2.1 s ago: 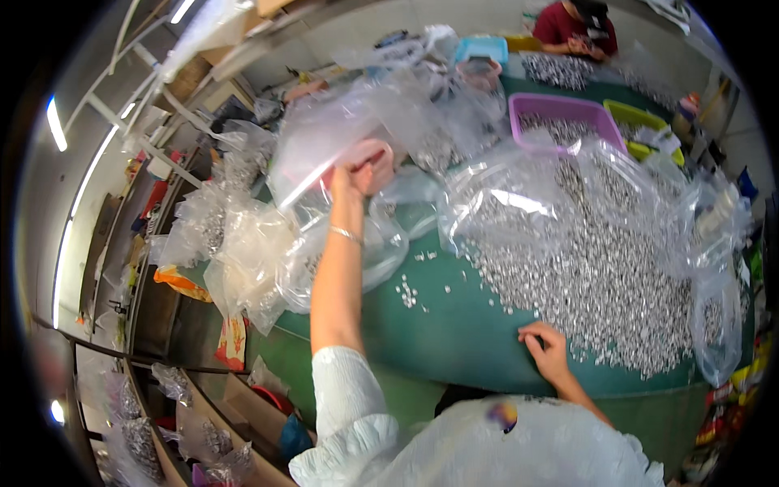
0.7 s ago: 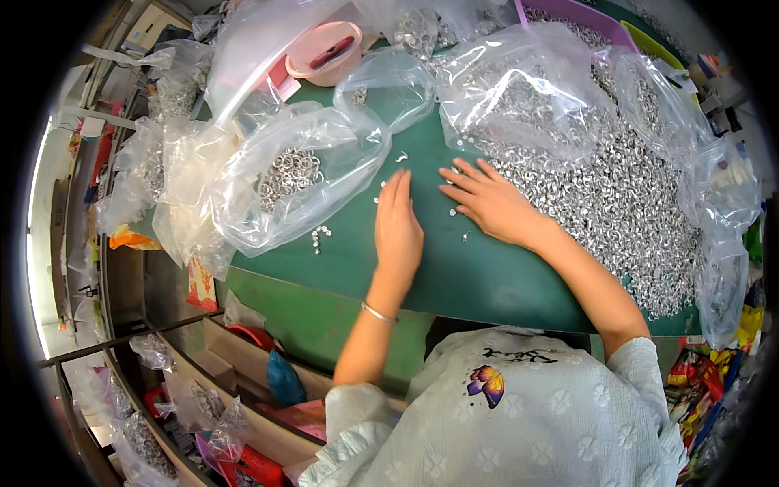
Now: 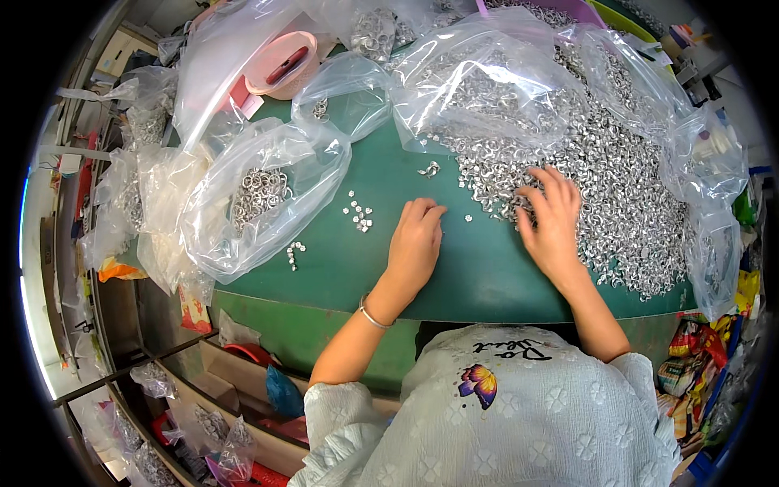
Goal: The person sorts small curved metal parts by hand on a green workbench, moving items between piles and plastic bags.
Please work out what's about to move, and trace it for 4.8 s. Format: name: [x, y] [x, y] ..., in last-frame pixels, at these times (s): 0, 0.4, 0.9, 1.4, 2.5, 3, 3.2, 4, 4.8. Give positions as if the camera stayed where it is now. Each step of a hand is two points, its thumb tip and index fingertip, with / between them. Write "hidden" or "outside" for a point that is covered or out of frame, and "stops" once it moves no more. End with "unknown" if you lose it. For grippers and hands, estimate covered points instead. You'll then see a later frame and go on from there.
pair of curved metal parts: hidden hidden hidden hidden [439, 265] [439, 265] [439, 265] [403, 238] [430, 227]
left hand: [436, 224]/[442, 208] [446, 271]/[450, 251] [474, 289]/[478, 272] [457, 282]/[462, 272] [490, 259]/[496, 232] [493, 240]/[501, 214] [491, 246]/[499, 215] [395, 250]/[397, 239] [313, 248]/[295, 227]
right hand: [516, 213]/[517, 194] [484, 244]/[487, 237] [529, 237]/[531, 222] [513, 226]/[498, 211] [531, 256]/[530, 230] [521, 257]/[515, 228] [528, 261]/[528, 231] [498, 230]/[508, 194] [445, 248]/[433, 216]

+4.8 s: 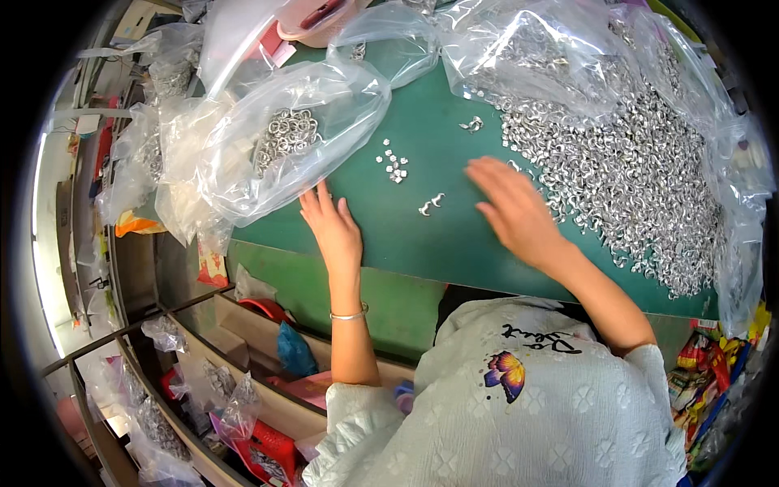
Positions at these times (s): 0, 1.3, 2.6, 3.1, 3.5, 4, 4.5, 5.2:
handful of small metal discs: [393, 164] [385, 141] hidden [368, 212] [419, 227] [490, 250] [557, 274] [691, 170]
left hand: [338, 200]/[321, 177] [386, 166]/[388, 142] [369, 178]/[362, 157] [330, 264]/[311, 252] [361, 266]/[357, 240] [426, 248]/[441, 220] [556, 238]/[562, 250] [680, 144]/[680, 146]
right hand: [481, 210]/[471, 173] [494, 153]/[490, 135] [627, 42]/[623, 26] [361, 200]/[360, 168] [367, 295]/[350, 271] [411, 276]/[394, 245] [614, 234]/[612, 219] [627, 255]/[633, 249]

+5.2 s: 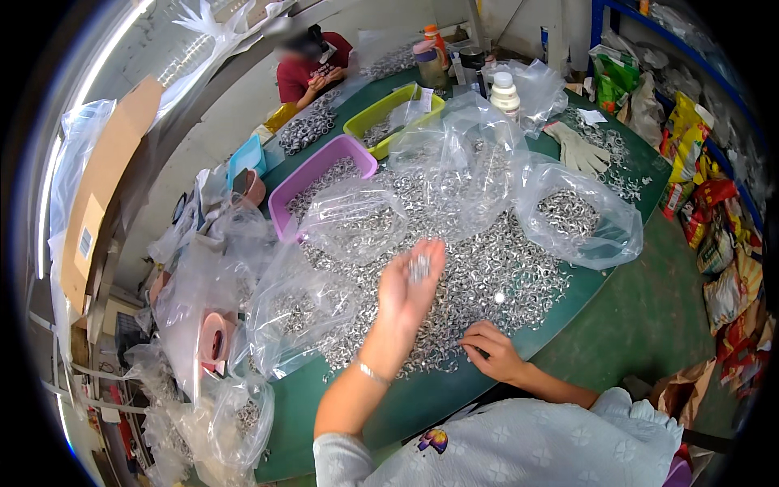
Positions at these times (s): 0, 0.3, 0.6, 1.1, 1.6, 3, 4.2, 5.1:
handful of small metal discs: [419, 268] [438, 165] [422, 219] hidden hidden hidden hidden hidden
small bunch of curved metal parts: hidden hidden hidden hidden hidden [347, 395] [326, 390] [317, 395]
left hand: [410, 252]/[424, 240] [423, 151]/[442, 140] [409, 205]/[425, 201] [426, 160]/[434, 153] [403, 374]/[387, 349] [353, 406]/[351, 397] [312, 384]/[306, 369] [356, 418]/[345, 406]
right hand: [466, 348]/[462, 343] [469, 344]/[466, 338] [469, 345]/[466, 339] [469, 345]/[467, 339] [435, 382]/[419, 339] [400, 363]/[389, 356] [362, 384]/[343, 366] [393, 405]/[378, 400]

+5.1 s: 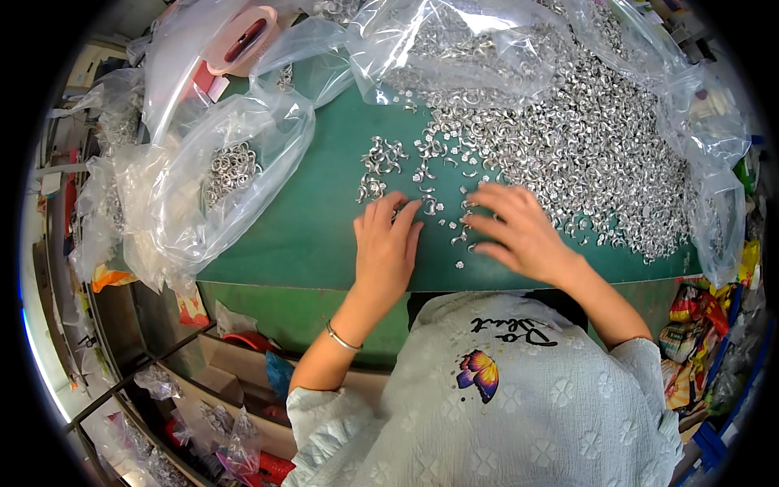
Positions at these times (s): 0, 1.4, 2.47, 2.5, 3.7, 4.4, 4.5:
small bunch of curved metal parts: [379, 167] [388, 155] [371, 187] stops
left hand: [415, 228]/[417, 203] [375, 181]/[380, 165] [368, 204]/[370, 183] [370, 203]/[371, 181] [312, 227]/[299, 207] [309, 243]/[304, 229] [310, 240]/[305, 225]
right hand: [487, 237]/[476, 221] [444, 165]/[432, 138] [434, 170]/[423, 143] [439, 166]/[429, 138] [454, 173]/[455, 133] [456, 245]/[439, 200] [477, 222]/[462, 186]

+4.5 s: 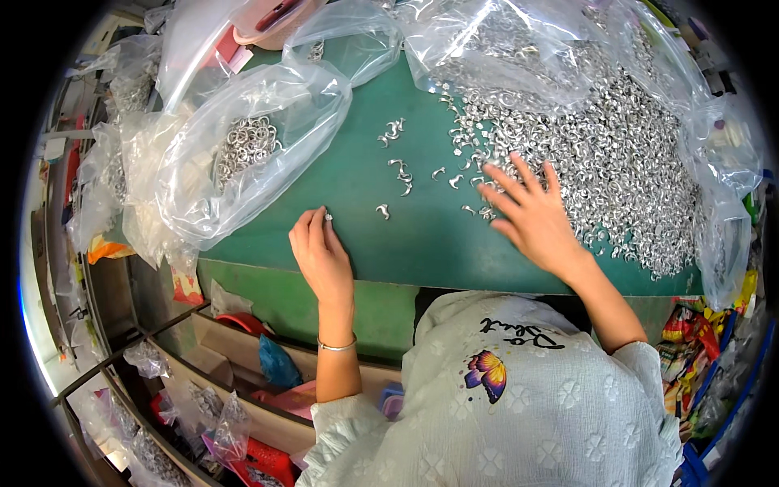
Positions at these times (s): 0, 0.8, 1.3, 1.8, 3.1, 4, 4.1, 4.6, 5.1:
left hand: [326, 225]/[322, 209] [396, 175]/[397, 144] [426, 187]/[425, 164] [380, 151]/[386, 127] [390, 188]/[387, 176] [410, 214]/[403, 196] [416, 215]/[409, 196] [388, 180]/[381, 160] [383, 174]/[377, 167]
right hand: [498, 222]/[488, 185] [462, 180]/[460, 161] [437, 154]/[423, 133] [445, 147]/[444, 135] [435, 173]/[430, 164] [439, 163]/[436, 155] [446, 155]/[441, 148] [403, 169]/[395, 158] [461, 211]/[458, 205]

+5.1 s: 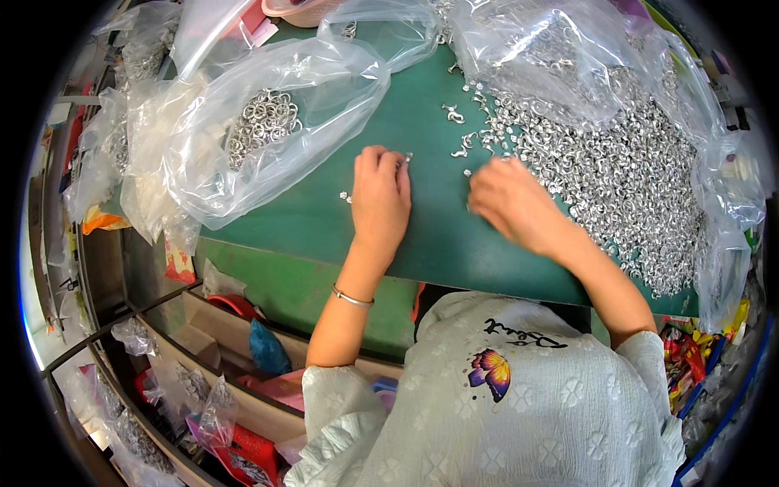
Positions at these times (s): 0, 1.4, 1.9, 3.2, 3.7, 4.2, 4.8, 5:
left hand: [405, 167]/[399, 159] [501, 258]/[511, 232] [496, 250]/[518, 229] [471, 239]/[480, 225] [473, 238]/[481, 226] [477, 203]/[474, 173] [457, 204]/[457, 185] [457, 209]/[458, 183]
right hand: [481, 212]/[478, 206] [538, 238]/[540, 227] [542, 247]/[544, 238] unknown

